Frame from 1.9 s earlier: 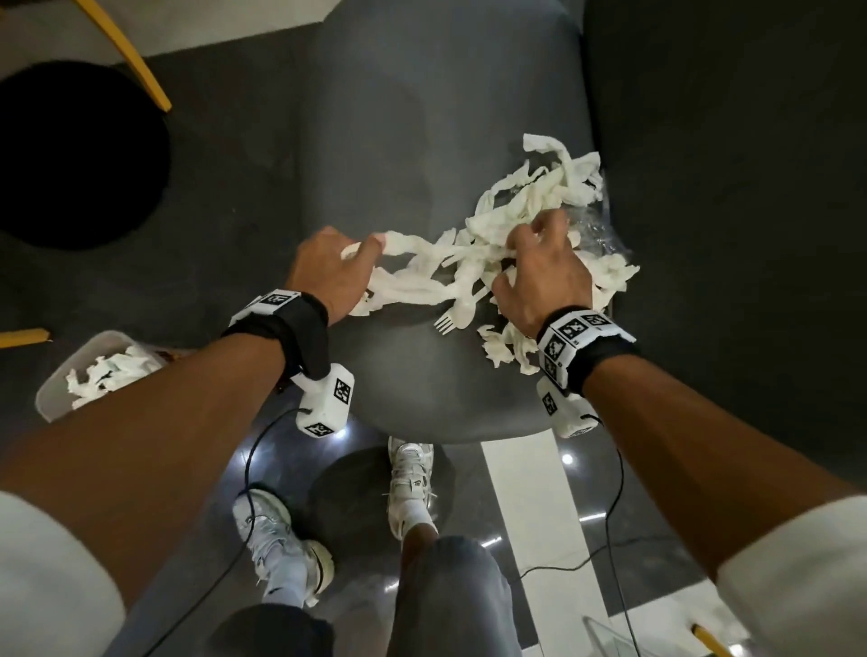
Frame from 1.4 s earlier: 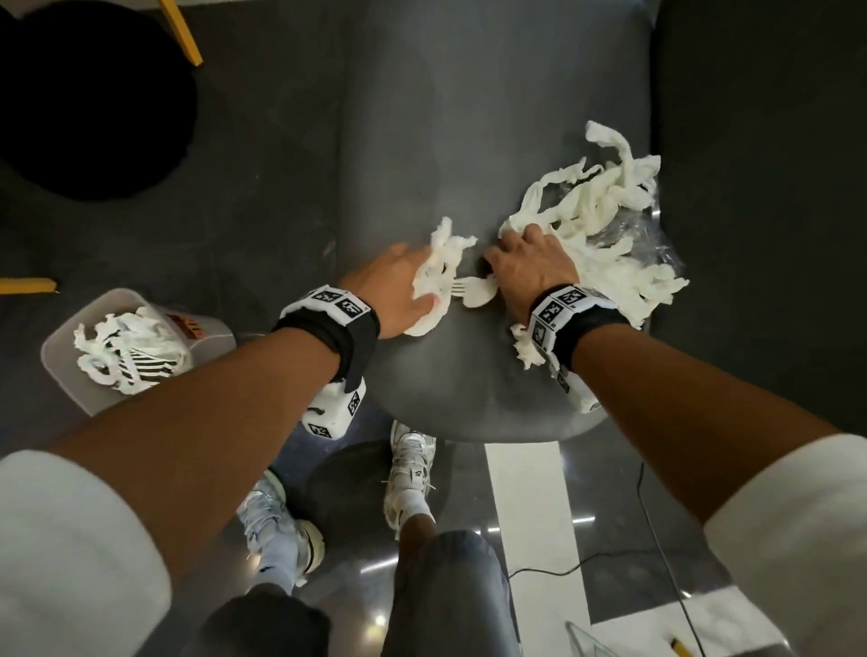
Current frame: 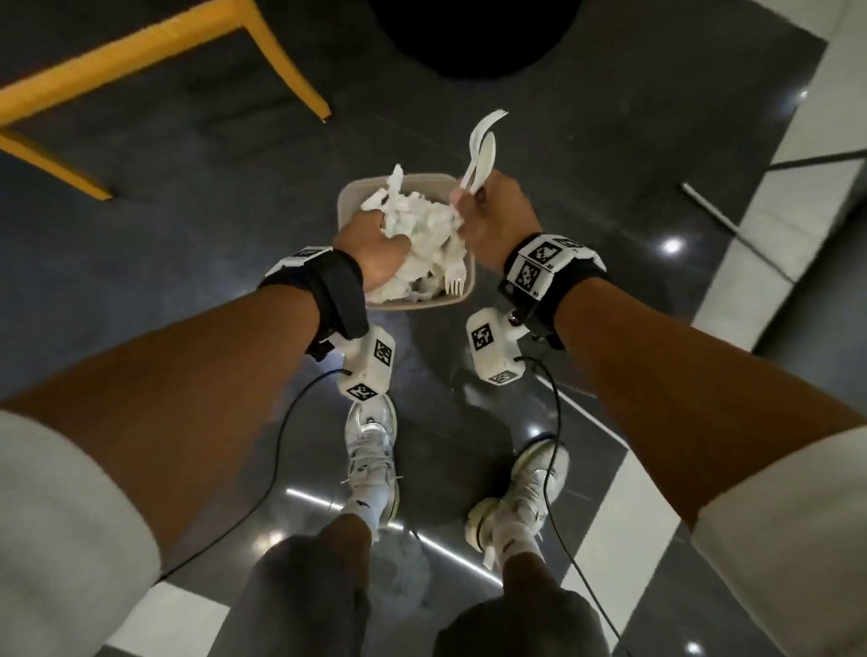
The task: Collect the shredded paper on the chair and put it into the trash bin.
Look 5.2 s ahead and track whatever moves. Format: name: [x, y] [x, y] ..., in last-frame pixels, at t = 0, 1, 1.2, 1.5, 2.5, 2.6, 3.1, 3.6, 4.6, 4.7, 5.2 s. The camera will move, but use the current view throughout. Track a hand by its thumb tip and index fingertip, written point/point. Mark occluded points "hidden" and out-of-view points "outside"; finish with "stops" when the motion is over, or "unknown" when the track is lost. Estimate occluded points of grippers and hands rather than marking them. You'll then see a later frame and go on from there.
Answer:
small bunch of white paper strips: [410, 237] [437, 228] hidden hidden hidden hidden hidden hidden hidden hidden hidden
shredded paper with clear plastic wrap: outside outside outside outside outside outside outside outside [426, 233] [410, 239] [420, 260]
left hand: [405, 238]/[403, 231] [432, 244]/[421, 214] [612, 248]/[610, 223] outside outside outside outside outside [437, 229]/[409, 197] [413, 218]/[397, 197] [434, 297]/[425, 254]
right hand: [451, 189]/[458, 203] [509, 266]/[495, 265] [678, 307]/[672, 299] outside outside outside outside outside [435, 236]/[439, 215] [425, 236]/[428, 205] [427, 295]/[430, 250]

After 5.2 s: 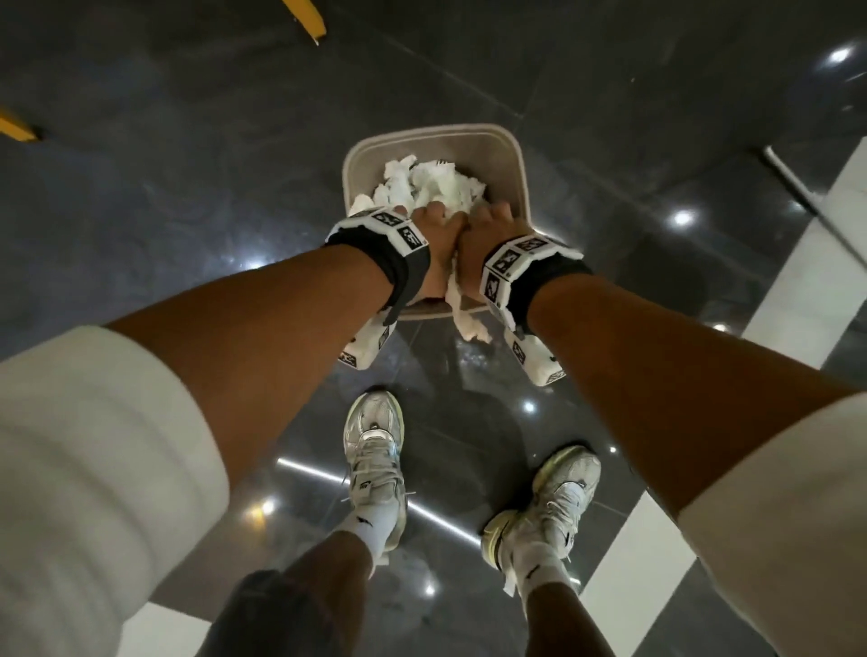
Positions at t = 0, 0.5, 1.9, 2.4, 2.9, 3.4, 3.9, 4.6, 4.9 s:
shredded paper with clear plastic wrap: [451, 237] [479, 228] [479, 228] [479, 228] [479, 228] [479, 228] [479, 228] hidden hidden
large wad of shredded white paper: hidden hidden outside outside outside outside outside [439, 195] [450, 198]
left hand: [470, 289]/[457, 228] [461, 245]/[472, 159] outside outside outside outside outside/[827, 339] [399, 234]/[395, 230] [428, 255]/[421, 252]
right hand: [460, 286]/[463, 223] [537, 245]/[534, 196] outside outside outside outside outside [460, 210]/[479, 196] [458, 225]/[494, 224]

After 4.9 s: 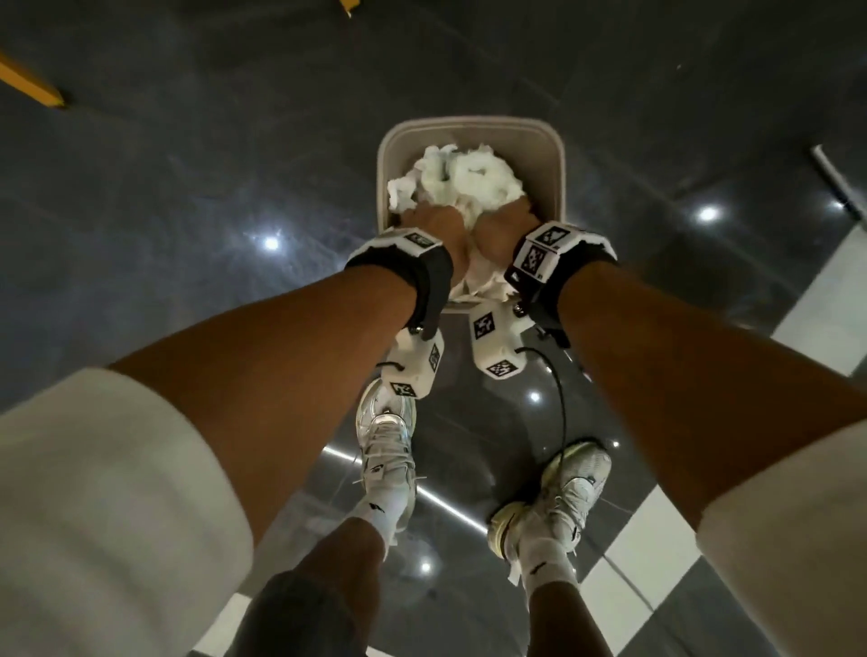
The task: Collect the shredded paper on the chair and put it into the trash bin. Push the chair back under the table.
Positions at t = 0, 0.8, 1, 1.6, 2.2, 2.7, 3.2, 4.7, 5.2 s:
large wad of shredded white paper: [481, 187] [469, 212] stops
twisted white paper scraps: outside outside outside outside outside [725, 284] [472, 243] hidden hidden
left hand: [455, 246]/[447, 242] [847, 332]/[790, 275] outside outside outside [692, 299]/[700, 281] [462, 260]/[460, 260] outside unknown
right hand: [488, 216]/[523, 216] outside outside outside outside [779, 275]/[727, 254] [484, 248]/[483, 246] outside outside

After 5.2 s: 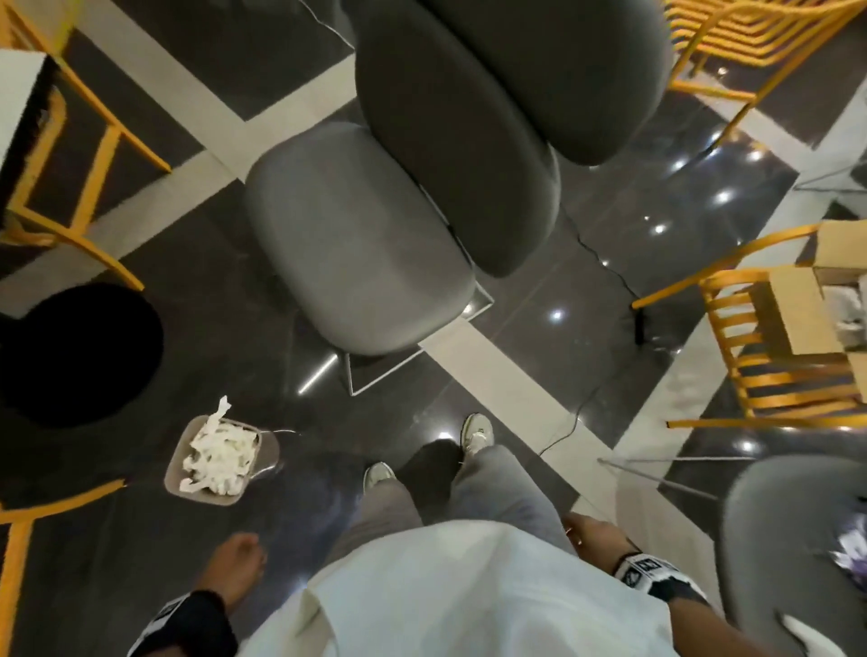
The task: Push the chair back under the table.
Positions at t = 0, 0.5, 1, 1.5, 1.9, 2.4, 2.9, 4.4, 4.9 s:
right hand: [567, 535]/[558, 529] [662, 477]/[649, 475] [765, 380]/[756, 381] [747, 223]/[741, 229] [707, 49]/[691, 52] outside outside outside outside

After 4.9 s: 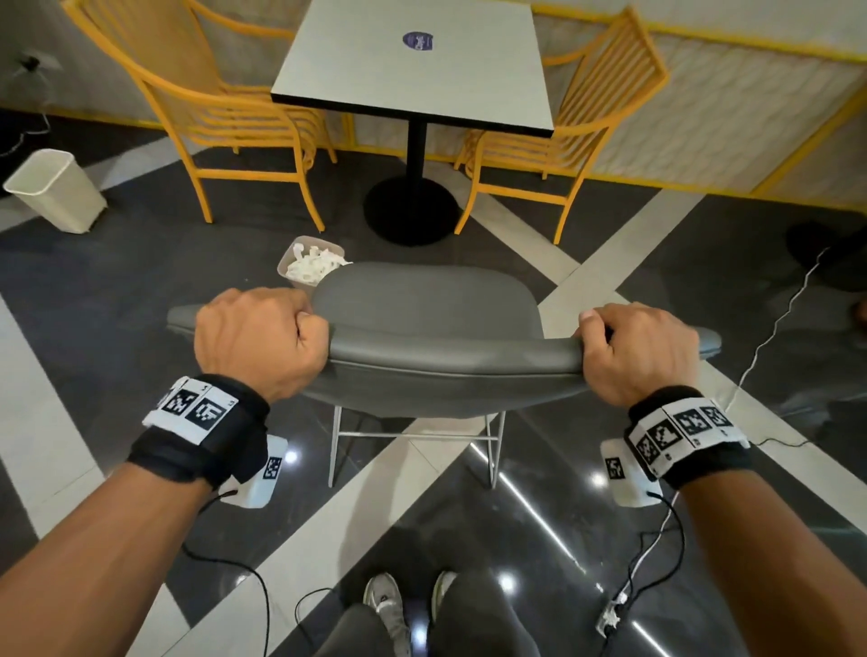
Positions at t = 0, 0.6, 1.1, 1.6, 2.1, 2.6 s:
left hand: [305, 317]/[296, 333] [316, 239]/[313, 260] [326, 144]/[321, 164] [322, 78]/[317, 100] [322, 52]/[315, 72] [317, 59]/[311, 81]
right hand: [593, 310]/[602, 345] [572, 233]/[579, 267] [542, 150]/[557, 186] [516, 93]/[530, 126] [509, 70]/[518, 96] [501, 71]/[507, 98]

